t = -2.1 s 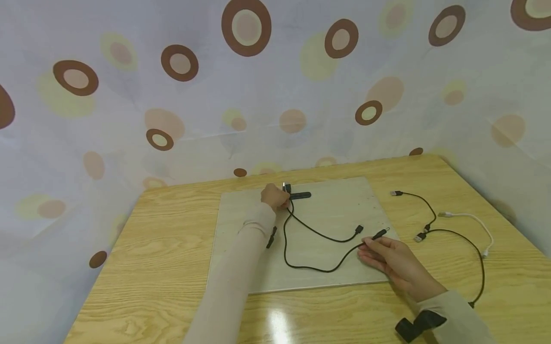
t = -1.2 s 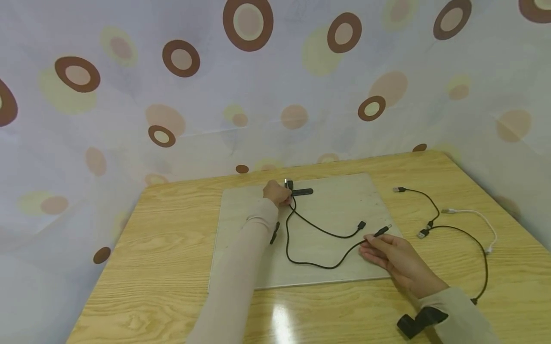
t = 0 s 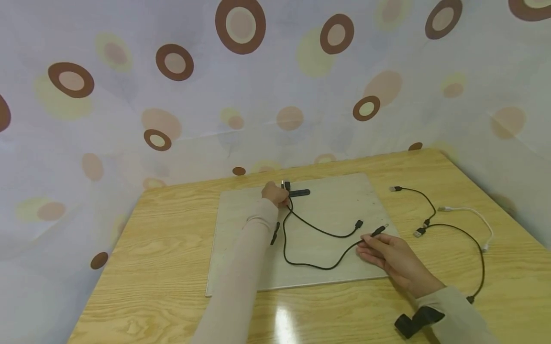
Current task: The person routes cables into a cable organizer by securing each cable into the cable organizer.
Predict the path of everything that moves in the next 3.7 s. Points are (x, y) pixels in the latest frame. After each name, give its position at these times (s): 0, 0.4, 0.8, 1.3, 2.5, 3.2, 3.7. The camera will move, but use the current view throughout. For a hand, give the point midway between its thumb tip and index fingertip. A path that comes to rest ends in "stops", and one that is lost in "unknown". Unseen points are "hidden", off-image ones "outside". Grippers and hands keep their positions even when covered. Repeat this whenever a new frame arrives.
long black cable with barrel plug: (298, 264) (298, 264) (296, 262) (293, 263) (295, 262) (284, 256) (284, 256)
left hand: (288, 189) (287, 189) (289, 190) (293, 193) (292, 194) (321, 197) (369, 244)
right hand: (363, 235) (364, 235) (362, 235) (360, 234) (362, 230) (406, 203) (427, 211)

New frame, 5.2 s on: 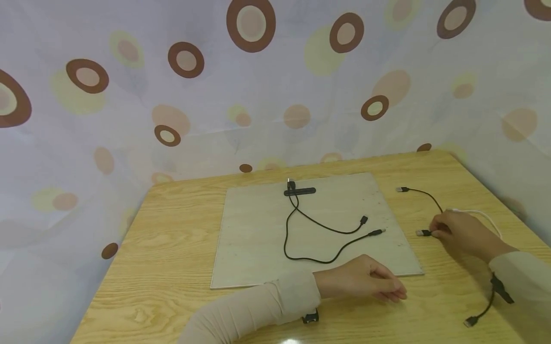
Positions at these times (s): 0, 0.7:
medium black USB cable: (492, 272) (465, 269)

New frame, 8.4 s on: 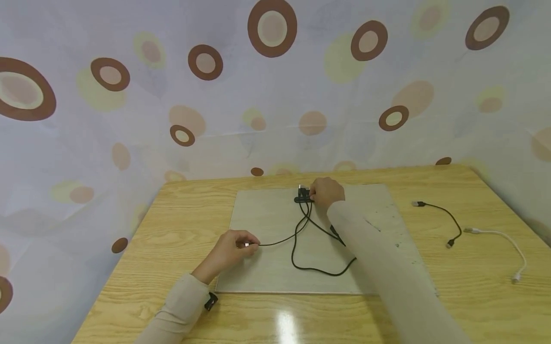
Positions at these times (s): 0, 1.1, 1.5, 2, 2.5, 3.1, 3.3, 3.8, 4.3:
left hand: (266, 243) (267, 244) (266, 244) (267, 243) (267, 243) (268, 243) (267, 243) (268, 242) (300, 242)
right hand: (315, 197) (319, 195) (315, 198) (316, 198) (318, 196) (320, 198) (319, 199) (323, 191) (385, 185)

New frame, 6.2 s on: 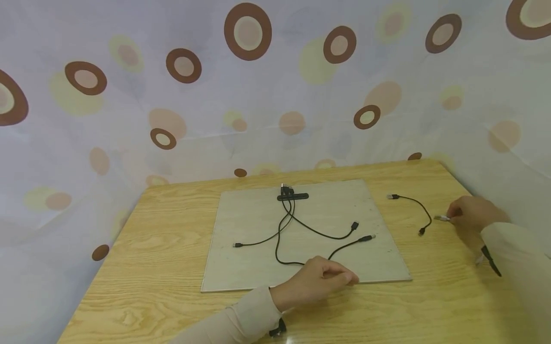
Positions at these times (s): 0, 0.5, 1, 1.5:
white USB cable: (446, 219) (470, 234) (444, 228) (419, 229)
left hand: (359, 273) (358, 270) (384, 244) (399, 244)
right hand: (448, 219) (446, 206) (435, 195) (417, 189)

